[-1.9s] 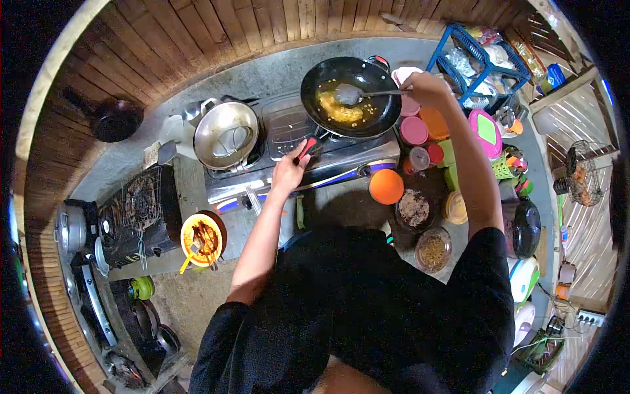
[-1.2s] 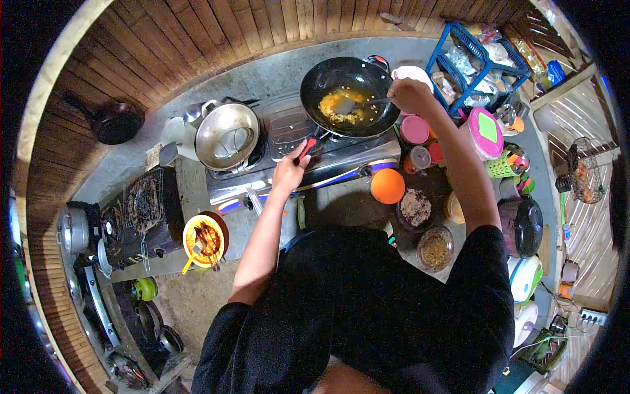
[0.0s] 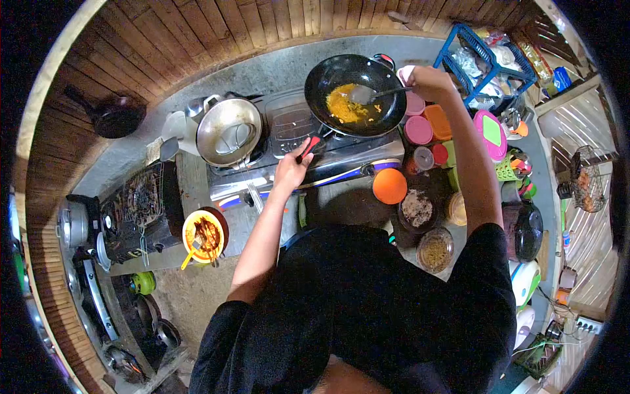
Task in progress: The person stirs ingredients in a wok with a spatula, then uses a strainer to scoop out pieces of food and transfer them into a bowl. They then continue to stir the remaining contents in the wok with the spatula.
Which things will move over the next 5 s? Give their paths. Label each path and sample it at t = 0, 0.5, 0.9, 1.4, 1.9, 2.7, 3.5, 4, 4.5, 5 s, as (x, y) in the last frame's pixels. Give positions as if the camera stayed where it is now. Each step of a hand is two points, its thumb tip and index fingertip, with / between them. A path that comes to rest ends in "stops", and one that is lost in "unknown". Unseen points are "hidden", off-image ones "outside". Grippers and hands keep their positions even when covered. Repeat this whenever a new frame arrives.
metal spatula with long handle: (377, 95) (374, 113) (377, 96) (383, 93) (372, 92) (361, 91) (370, 91) (379, 101) (376, 111) (376, 89)
right hand: (413, 80)/(416, 82) (407, 103)/(406, 103) (413, 85)/(414, 85) (415, 81)/(418, 82) (411, 76)/(411, 77) (393, 85)/(394, 83) (400, 84)/(400, 84) (420, 88)/(420, 86) (406, 99)/(405, 93) (408, 82)/(413, 83)

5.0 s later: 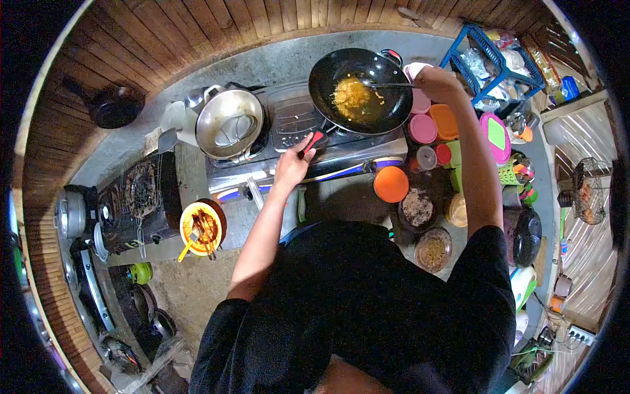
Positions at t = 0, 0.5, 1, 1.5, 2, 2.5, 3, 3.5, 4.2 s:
metal spatula with long handle: (383, 86) (388, 109) (380, 86) (394, 88) (368, 89) (401, 127) (391, 103) (389, 107) (400, 98)
right hand: (417, 81)/(421, 82) (420, 95)/(425, 96) (419, 81)/(420, 81) (424, 81)/(425, 79) (414, 90)/(408, 88) (435, 152)/(429, 139) (411, 123)/(407, 115) (407, 129)/(407, 132) (415, 125)/(414, 119)

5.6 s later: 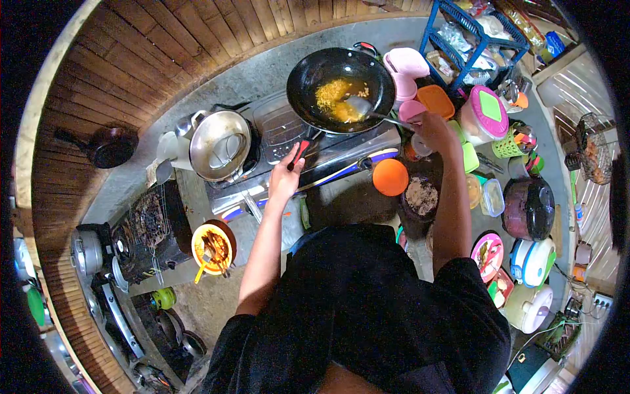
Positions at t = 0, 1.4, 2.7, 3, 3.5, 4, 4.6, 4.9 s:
metal spatula with long handle: (380, 116) (354, 93) (374, 81) (352, 99) (372, 91) (376, 105) (365, 90) (389, 87)
right hand: (411, 124)/(411, 119) (389, 108)/(386, 104) (399, 96)/(399, 95) (384, 104)/(383, 102) (404, 109)/(401, 106) (412, 116)/(408, 111) (404, 108)/(398, 101) (421, 104)/(419, 98)

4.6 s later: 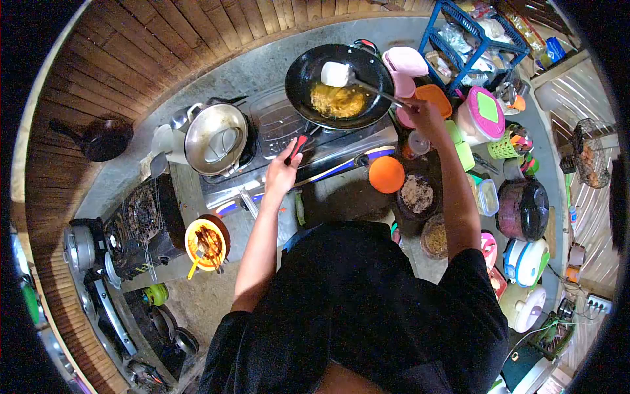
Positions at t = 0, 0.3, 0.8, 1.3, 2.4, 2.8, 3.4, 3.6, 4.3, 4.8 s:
metal spatula with long handle: (365, 87) (389, 85) (359, 111) (381, 84) (383, 83) (376, 103) (364, 85) (380, 76) (348, 106) (386, 84)
right hand: (403, 106)/(398, 99) (420, 102)/(419, 96) (399, 119)/(395, 116) (407, 102)/(405, 96) (414, 104)/(411, 98) (413, 113)/(411, 108) (400, 102)/(396, 98) (406, 96)/(403, 90) (386, 114)/(384, 114) (416, 101)/(413, 96)

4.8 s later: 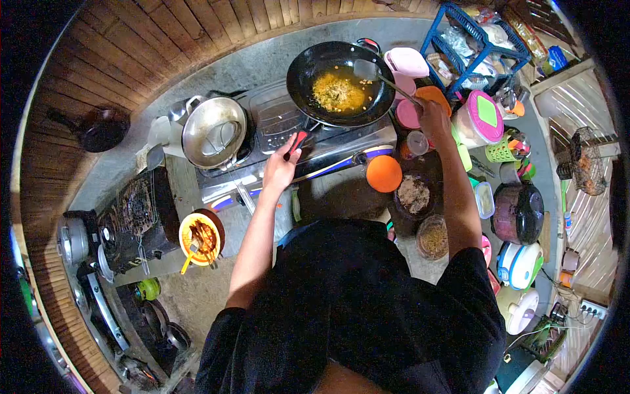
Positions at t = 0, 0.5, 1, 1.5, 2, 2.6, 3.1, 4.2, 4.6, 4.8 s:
metal spatula with long handle: (388, 84) (368, 113) (379, 77) (370, 103) (358, 89) (369, 88) (354, 98) (360, 106) (382, 74) (375, 79)
right hand: (418, 102)/(415, 97) (407, 118)/(404, 115) (409, 98)/(406, 93) (407, 113)/(403, 109) (401, 110)/(396, 104) (400, 99)/(397, 96) (398, 111)/(392, 108) (405, 115)/(401, 114) (410, 94)/(406, 90) (403, 92)/(399, 90)

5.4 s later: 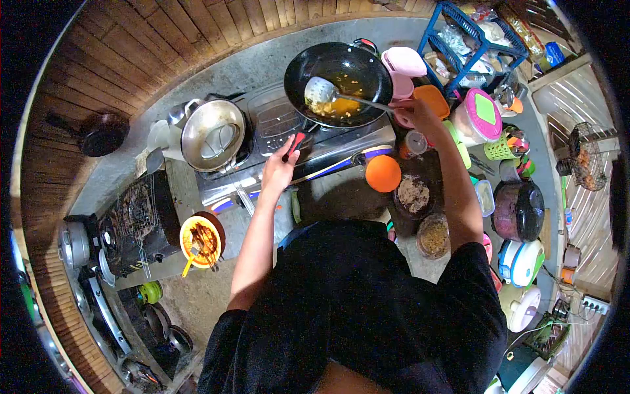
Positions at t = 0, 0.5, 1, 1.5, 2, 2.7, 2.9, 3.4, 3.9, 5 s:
metal spatula with long handle: (351, 98) (391, 81) (358, 103) (385, 85) (356, 114) (382, 79) (376, 84) (346, 104) (389, 78) (384, 85)
right hand: (393, 109)/(388, 109) (427, 96)/(421, 90) (402, 112)/(398, 108) (403, 116)/(403, 108) (382, 130)/(381, 124) (400, 105)/(400, 98) (396, 107)/(396, 100) (380, 119)/(378, 114) (417, 100)/(415, 96) (415, 102)/(413, 97)

